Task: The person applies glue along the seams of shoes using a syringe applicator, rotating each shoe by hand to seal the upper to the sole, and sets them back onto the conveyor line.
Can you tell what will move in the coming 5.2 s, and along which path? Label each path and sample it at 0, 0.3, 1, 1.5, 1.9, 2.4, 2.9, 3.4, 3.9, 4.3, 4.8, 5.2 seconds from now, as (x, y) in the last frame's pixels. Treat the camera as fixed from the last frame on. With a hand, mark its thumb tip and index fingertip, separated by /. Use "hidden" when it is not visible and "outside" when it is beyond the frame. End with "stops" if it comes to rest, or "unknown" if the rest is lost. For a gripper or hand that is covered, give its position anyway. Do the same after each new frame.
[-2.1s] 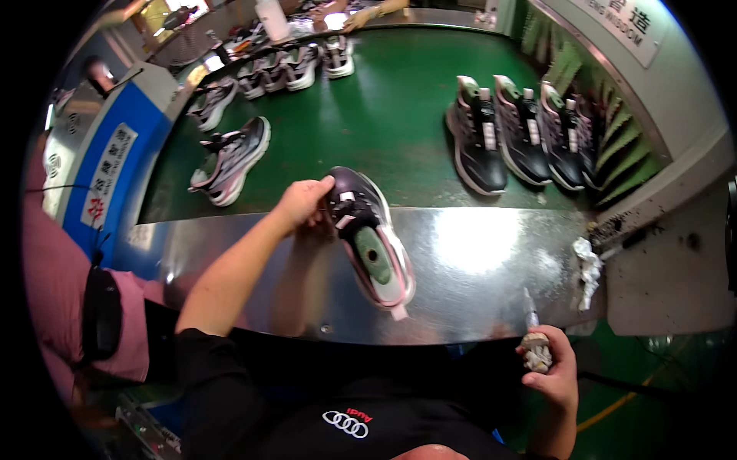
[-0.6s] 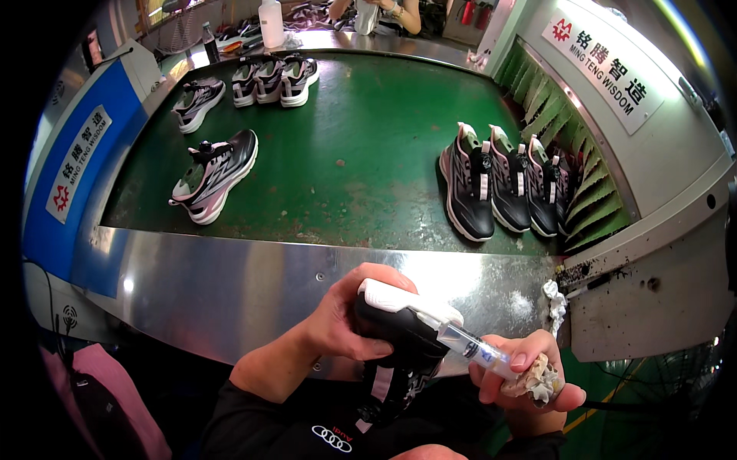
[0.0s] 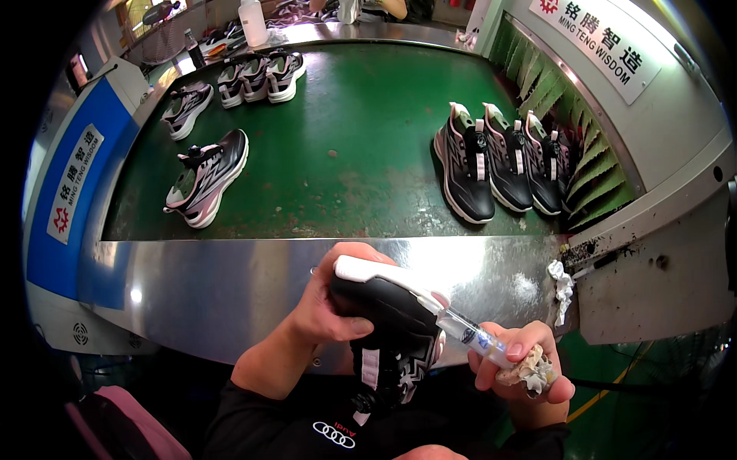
clear glue syringe with wrapped plunger: (486, 344) (481, 342) (456, 355) (452, 378) (451, 379) (444, 365) (429, 359) (423, 368) (423, 382) (438, 408) (489, 431) (506, 427)
black and pink sneaker: (386, 328) (382, 321) (372, 293) (358, 292) (347, 293) (322, 302) (302, 314) (315, 333) (343, 339) (355, 333) (392, 328) (409, 324)
left hand: (368, 334)/(377, 259) (350, 315)/(359, 240) (323, 248)/(359, 212) (295, 229)/(333, 213) (294, 216)/(325, 210) (267, 236)/(291, 235) (236, 302)/(245, 288) (258, 364)/(265, 334) (311, 407)/(321, 363) (334, 413)/(359, 372) (396, 402)/(425, 372) (440, 377)/(454, 335)
right hand: (573, 403)/(507, 354) (558, 390)/(498, 356) (500, 410)/(462, 366) (489, 433)/(460, 393) (484, 432)/(457, 393) (468, 423)/(448, 381) (440, 419)/(428, 372) (432, 429)/(423, 383) (432, 445)/(423, 396) outside/(440, 424) outside/(487, 448) outside/(502, 444)

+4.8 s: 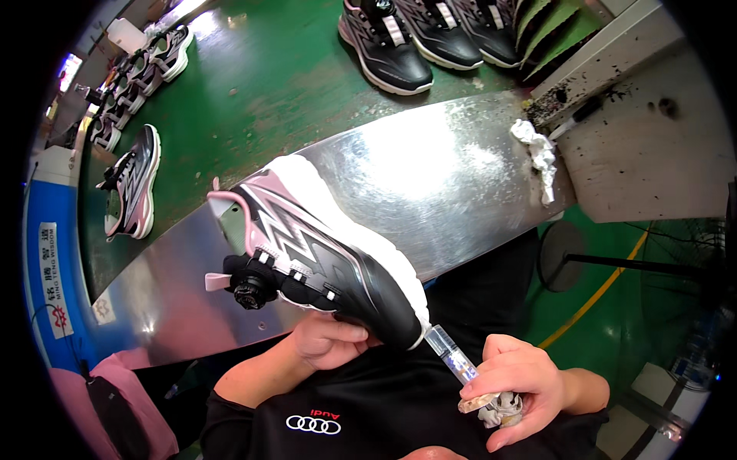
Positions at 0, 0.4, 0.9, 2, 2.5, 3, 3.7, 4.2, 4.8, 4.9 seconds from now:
clear glue syringe with wrapped plunger: (463, 368) (487, 359) (469, 350) (456, 334) (456, 332) (480, 228) (478, 212) (492, 209) (476, 194) (477, 194)
black and pink sneaker: (322, 253) (340, 244) (347, 230) (337, 215) (335, 210) (294, 267) (269, 224) (323, 216) (330, 214) (329, 217)
left hand: (354, 339)/(379, 296) (394, 299)/(406, 239) (403, 279)/(413, 247) (397, 267)/(423, 238) (403, 264)/(422, 236) (289, 362)/(306, 308) (178, 270)/(158, 206) (292, 242)/(202, 175) (295, 238)/(209, 203) (290, 240)/(212, 209)
right hand: (480, 452)/(459, 395) (483, 442)/(480, 388) (450, 411)/(455, 376) (436, 370)/(436, 356) (440, 374)/(439, 358) (447, 270)/(470, 227) (448, 246)/(470, 207) (466, 240)/(489, 195) (450, 224)/(473, 181) (450, 224)/(474, 183)

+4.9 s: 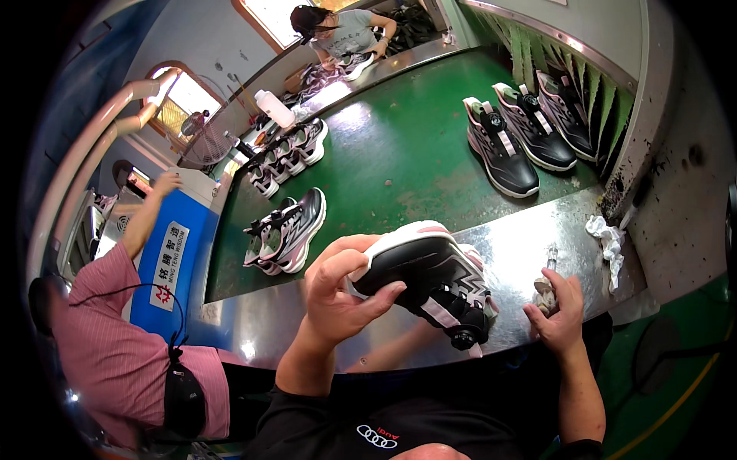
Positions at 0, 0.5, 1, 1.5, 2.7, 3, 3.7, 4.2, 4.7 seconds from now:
black and pink sneaker: (426, 279) (423, 281) (427, 280) (422, 277) (404, 285) (480, 164) stops
black and pink sneaker: (296, 231) (296, 231) (296, 231) (296, 231) (296, 231) (296, 231) (296, 229) (313, 239) (407, 279)
left hand: (402, 288)/(366, 258) (397, 289)/(358, 256) (396, 289)/(361, 257) (401, 284)/(363, 250) (359, 344)/(385, 323) (457, 222)/(471, 226) (252, 258)/(264, 261) (276, 238)/(278, 248) (374, 311)/(382, 319)
right hand: (524, 308)/(546, 274) (525, 308)/(546, 274) (524, 310)/(546, 275) (525, 308)/(544, 274) (520, 315)/(539, 278) (521, 312)/(541, 275) (520, 314)/(540, 279) (513, 309)/(533, 281) (515, 307)/(535, 275)

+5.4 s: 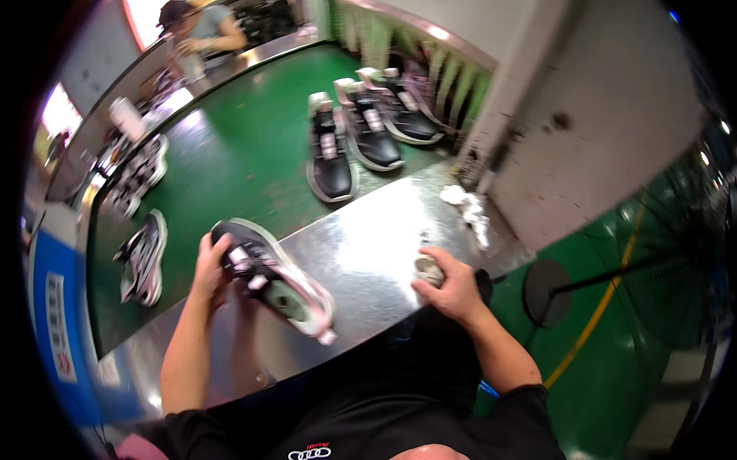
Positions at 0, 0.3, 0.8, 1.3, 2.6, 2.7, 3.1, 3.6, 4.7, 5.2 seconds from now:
clear glue syringe with wrapped plunger: (428, 262) (429, 275) (334, 306) (306, 320) (328, 308) (332, 309) (336, 316) (347, 332) (375, 357) (372, 356)
black and pink sneaker: (274, 279) (281, 301) (287, 319) (290, 331) (274, 319) (270, 318) (267, 316) hidden (272, 320) (264, 332)
left hand: (225, 235)/(227, 230) (228, 275)/(230, 236) (250, 321)/(238, 265) (263, 343)/(244, 283) (228, 313)/(227, 260) (223, 308)/(230, 260) (213, 294)/(229, 253) unknown
right hand: (413, 285)/(423, 255) (424, 313)/(425, 272) (449, 366)/(347, 307) (425, 365)/(314, 321) (412, 351)/(339, 312) (413, 349)/(342, 312) (406, 356)/(348, 323) (405, 375)/(355, 342) (430, 399)/(385, 368) (419, 402)/(381, 369)

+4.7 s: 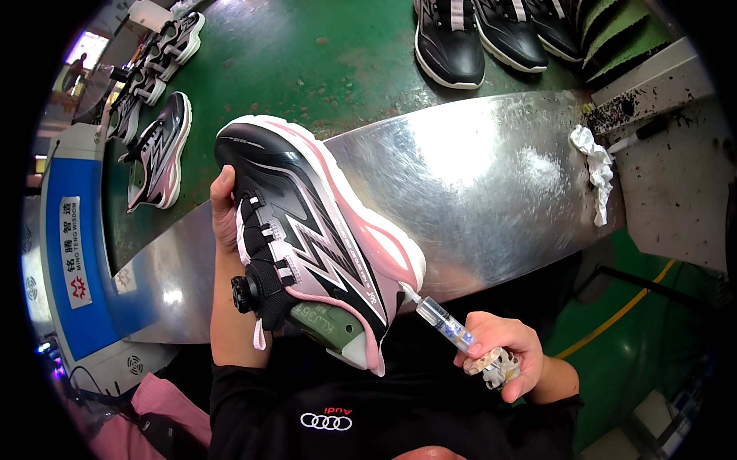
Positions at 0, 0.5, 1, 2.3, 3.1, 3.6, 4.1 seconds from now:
clear glue syringe with wrapped plunger: (456, 332) (449, 325) (430, 314) (419, 359) (503, 420) (520, 408) (498, 390)
black and pink sneaker: (317, 239) (297, 249) (278, 257) (326, 268) (367, 256) (385, 240) (393, 220)
left hand: (222, 165)/(261, 143) (214, 183)/(249, 167) (198, 251)/(215, 234) (306, 374)/(326, 319) (403, 356)/(441, 329) (452, 327)/(474, 274) (459, 313)/(488, 284)
right hand: (504, 406)/(467, 353) (487, 399)/(458, 347) (448, 390)/(433, 337) (423, 432)/(413, 378) outside/(494, 449) outside/(501, 438) (456, 429)/(475, 411)

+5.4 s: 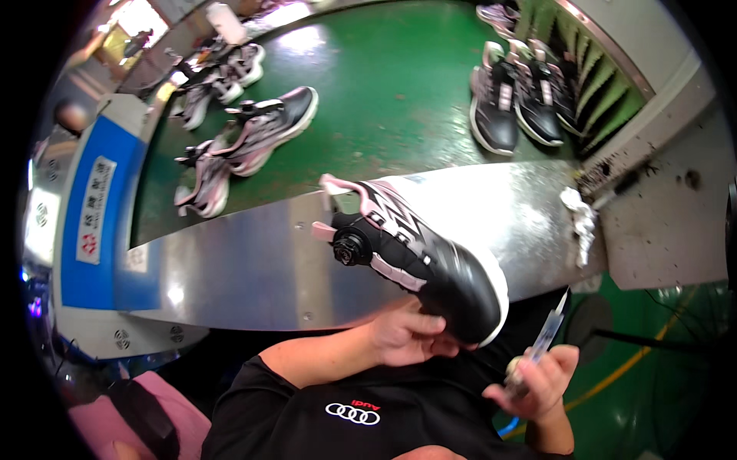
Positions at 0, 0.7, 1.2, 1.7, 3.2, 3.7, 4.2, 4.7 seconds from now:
clear glue syringe with wrapped plunger: (538, 350) (516, 240) (511, 244) (512, 243) (497, 273) (440, 276) (435, 278) (457, 275)
black and pink sneaker: (415, 259) (455, 97) stops
black and pink sneaker: (265, 130) (265, 130) (265, 127) (290, 129) (307, 242) (278, 266) (278, 264) (287, 235)
left hand: (430, 326)/(460, 305) (416, 159)/(421, 159) (227, 162)/(218, 153) (270, 151)/(254, 123) (342, 243)/(343, 175) (356, 284)/(353, 206) (357, 285)/(355, 208) (340, 264)/(342, 188)
right hand: (485, 385)/(517, 364) (486, 271)/(508, 243) (482, 273)/(502, 244) (481, 272)/(503, 244) (568, 361)/(510, 275) (584, 338)/(471, 289) (574, 352)/(460, 292) (566, 345)/(479, 288)

